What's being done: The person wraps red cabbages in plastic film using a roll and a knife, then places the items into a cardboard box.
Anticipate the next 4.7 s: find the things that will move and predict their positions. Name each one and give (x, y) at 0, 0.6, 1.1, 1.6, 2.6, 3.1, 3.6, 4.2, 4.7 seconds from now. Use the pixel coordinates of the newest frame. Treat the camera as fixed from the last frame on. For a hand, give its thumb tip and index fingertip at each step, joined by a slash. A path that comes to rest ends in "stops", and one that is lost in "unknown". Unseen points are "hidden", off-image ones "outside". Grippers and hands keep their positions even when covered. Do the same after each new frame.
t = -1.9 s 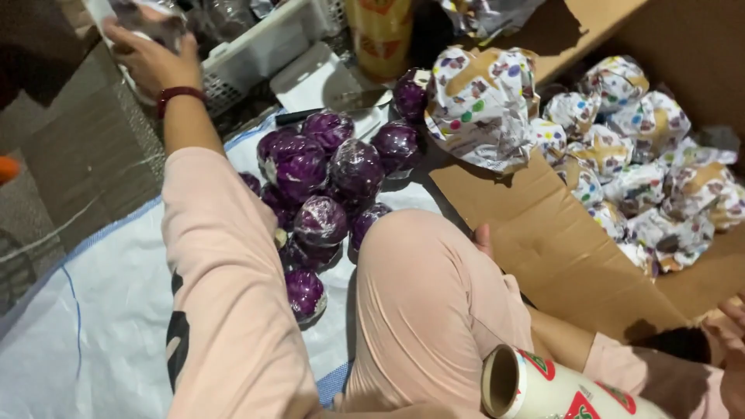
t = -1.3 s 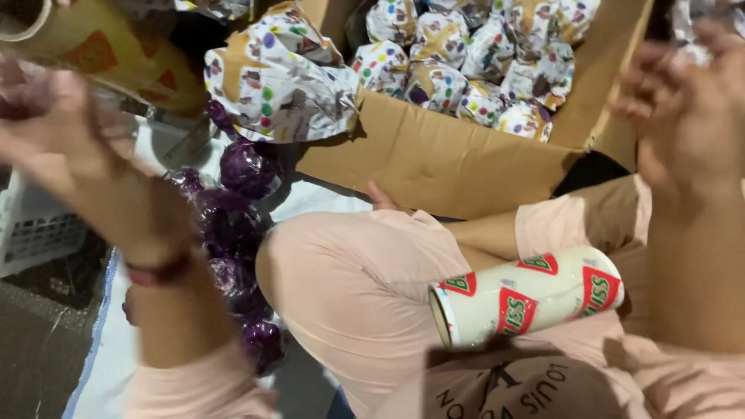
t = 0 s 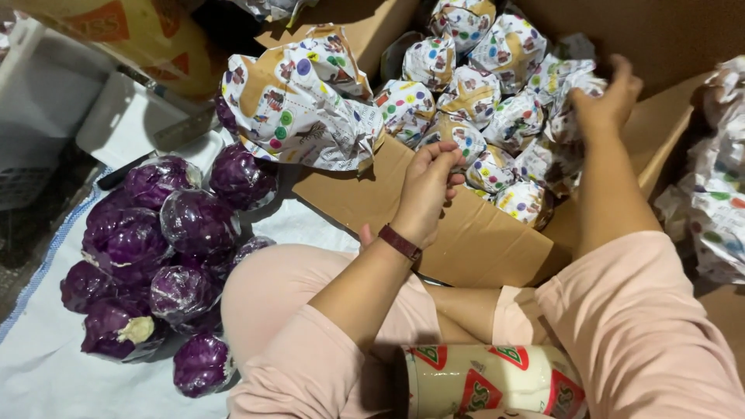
paper-wrapped cabbage: (577, 102) (502, 157) (313, 136) outside hidden hidden hidden hidden hidden
left hand: (455, 155)/(455, 148) (448, 176)/(438, 115) (265, 151)/(316, 136) outside (421, 196)/(380, 167) (465, 167)/(456, 146) (468, 224)/(470, 182) stops
right hand: (577, 90)/(609, 60) (525, 154)/(537, 34) unknown

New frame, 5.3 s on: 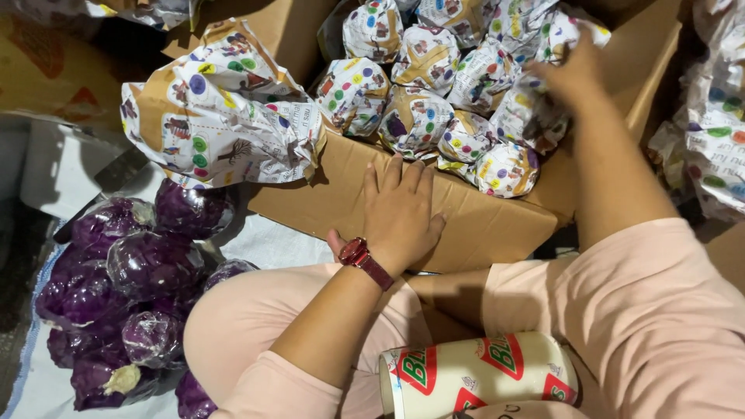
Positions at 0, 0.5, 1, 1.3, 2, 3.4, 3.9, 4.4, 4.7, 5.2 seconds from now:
red cabbage: (570, 42) (559, 36) (559, 34) (562, 32) (607, 4) (469, 213) (498, 204) (530, 221) (524, 208) (534, 207)
colourful printed wrapping paper: (570, 40) (556, 33) (556, 31) (561, 29) outside (467, 203) (472, 188) (492, 210) (491, 226) (485, 198)
left hand: (444, 214)/(429, 166) (444, 214)/(427, 168) (446, 213)/(428, 167) (446, 210)/(428, 168) (447, 207)/(431, 172) (409, 154)/(408, 167) (396, 143)/(404, 156) (427, 177)/(417, 191) (441, 200)/(424, 212) (412, 169)/(415, 180)
right hand: (532, 68)/(579, 23) (550, 52)/(593, 13) (530, 69)/(590, 20) (533, 67)/(596, 20) (574, 30)/outside (494, 215)/(512, 150) (517, 205)/(515, 173) (578, 179)/(564, 160) (534, 205)/(591, 132) (517, 213)/(598, 130)

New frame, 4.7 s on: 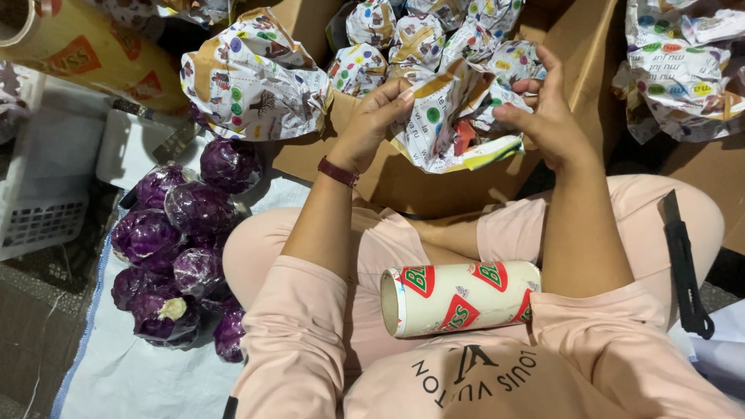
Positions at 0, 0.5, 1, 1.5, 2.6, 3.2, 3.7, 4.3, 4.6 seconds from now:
red cabbage: (489, 113) (497, 112) (500, 115) (495, 120) (491, 117) (508, 86) (499, 105) (471, 106) (435, 87)
colourful printed wrapping paper: (456, 116) (451, 99) (481, 122) (427, 117) (462, 102) (456, 61) (423, 74) (414, 89) (418, 89)
left hand: (414, 95)/(403, 110) (394, 85)/(396, 94) (461, 145)/(459, 105) (338, 101)/(339, 55) (434, 172)/(439, 171) (499, 191)/(486, 186) (467, 123)/(446, 85) (479, 127)/(448, 85) (444, 96)/(443, 81)
right hand: (497, 110)/(537, 48) (487, 125)/(541, 44) (502, 125)/(553, 42) (499, 131)/(563, 54) (536, 104)/(566, 67) (566, 79)/(549, 66) (559, 84)/(540, 68) (530, 75)/(520, 49) (534, 37)/(518, 22)

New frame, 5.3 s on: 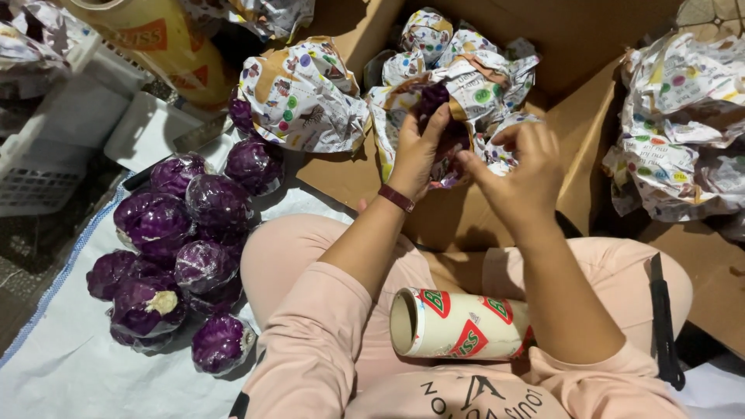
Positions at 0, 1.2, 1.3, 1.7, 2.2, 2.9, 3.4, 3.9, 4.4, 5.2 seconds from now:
red cabbage: (442, 105) (451, 100) (452, 98) (442, 97) (445, 103) (457, 103) (450, 92) (451, 102) (457, 111) (486, 154)
colourful printed wrapping paper: (456, 107) (460, 108) (460, 108) (445, 113) (442, 118) (436, 125) (448, 112) (471, 121) (528, 134) hidden
left hand: (444, 107)/(438, 101) (425, 99)/(424, 97) (428, 94)/(430, 94) (431, 95)/(411, 106) (442, 104)/(414, 89) (444, 102)/(407, 95) (428, 94)/(410, 95) (426, 93)/(438, 97) (434, 102)/(435, 108) (461, 137)/(466, 123)
right hand: (459, 151)/(498, 144) (513, 120)/(526, 108) (525, 113)/(534, 103) (507, 141)/(525, 95) (474, 94)/(503, 91) (511, 76)/(524, 83) (479, 136)/(504, 106) (515, 127)/(517, 117) (566, 95)/(543, 70) unknown

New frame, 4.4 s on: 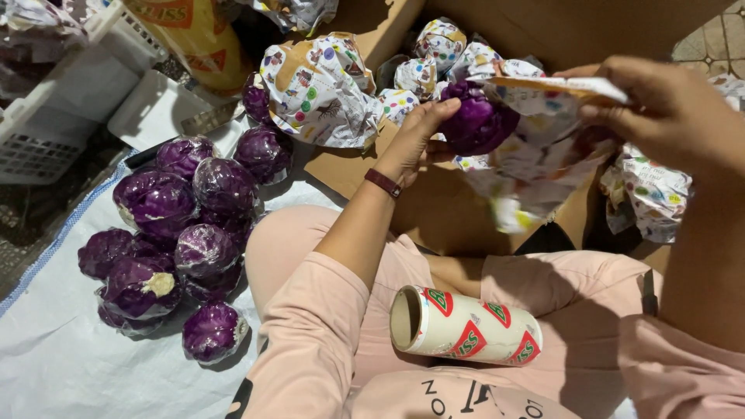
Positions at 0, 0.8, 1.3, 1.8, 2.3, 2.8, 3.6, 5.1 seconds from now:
red cabbage: (476, 116) (498, 160) (491, 143) (476, 129) (503, 147) (638, 222) (702, 324) (710, 355)
colourful printed wrapping paper: (547, 142) hidden hidden outside outside hidden hidden hidden
white Bliss plastic film roll: (466, 326) (466, 326) (466, 326) (466, 326) (466, 326) (466, 326) (483, 368) (520, 376)
left hand: (456, 105)/(453, 112) (478, 142)/(479, 130) (459, 127)/(466, 122) (439, 117)/(471, 118) (468, 119)/(489, 140) (454, 154)/(490, 171) (488, 397)/(541, 298) (552, 385)/(547, 306)

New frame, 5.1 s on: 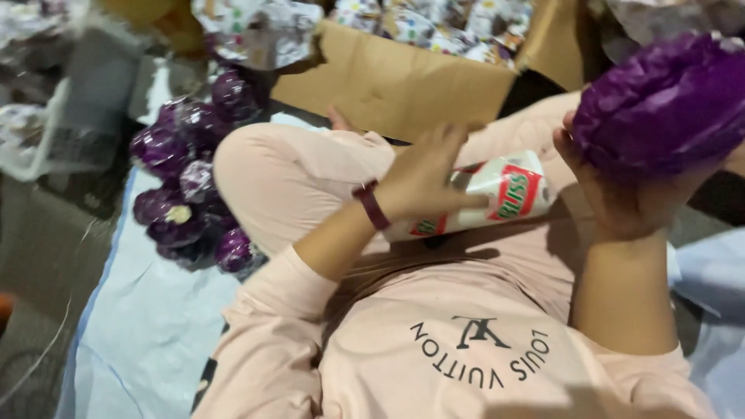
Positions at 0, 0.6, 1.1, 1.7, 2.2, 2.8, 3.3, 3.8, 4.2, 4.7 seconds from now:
red cabbage: (661, 107) (676, 114) (656, 114) (655, 110) (632, 120) (538, 141) (576, 132) (638, 113) (494, 143) (527, 116)
white Bliss plastic film roll: (468, 198) (468, 198) (470, 200) (469, 191) (470, 191) (451, 207) (455, 184) (458, 205) (446, 223) (446, 223)
left hand: (490, 191)/(479, 120) (500, 204)/(485, 160) (492, 165)/(493, 164) (494, 169)/(489, 165) (504, 152)/(499, 152) (487, 136)/(494, 142) (468, 193)/(464, 187) (496, 241)/(515, 246) (494, 225)/(494, 241) (494, 189)/(528, 205)
right hand: (733, 155)/(640, 79) (741, 167)/(633, 87) (722, 160)/(624, 83) (720, 158)/(631, 83) (702, 161)/(621, 90) (655, 137)/(603, 83) (669, 143)/(619, 98) (682, 126)/(641, 81) (534, 141)/(493, 125) (567, 109)/(508, 107)

